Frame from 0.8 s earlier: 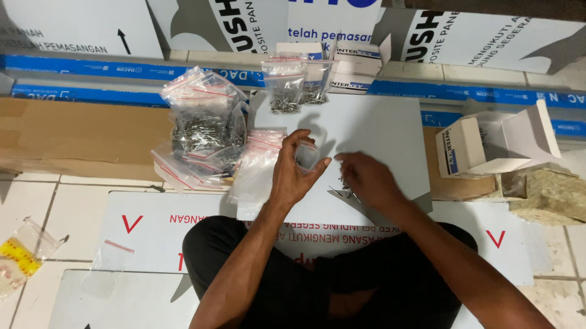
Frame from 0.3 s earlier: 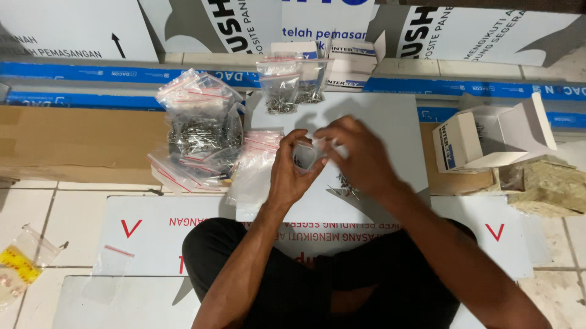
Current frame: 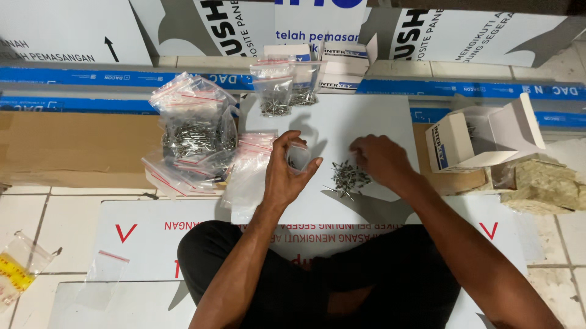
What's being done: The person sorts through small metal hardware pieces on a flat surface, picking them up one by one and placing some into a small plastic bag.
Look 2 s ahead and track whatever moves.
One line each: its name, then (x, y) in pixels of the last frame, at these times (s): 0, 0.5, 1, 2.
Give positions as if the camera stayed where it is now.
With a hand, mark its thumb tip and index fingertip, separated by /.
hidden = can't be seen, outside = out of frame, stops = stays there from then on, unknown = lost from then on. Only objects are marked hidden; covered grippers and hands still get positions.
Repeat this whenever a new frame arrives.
right hand: (354, 155)/(353, 149) (340, 174)/(340, 170) (342, 148)/(340, 148) (372, 147)/(368, 144)

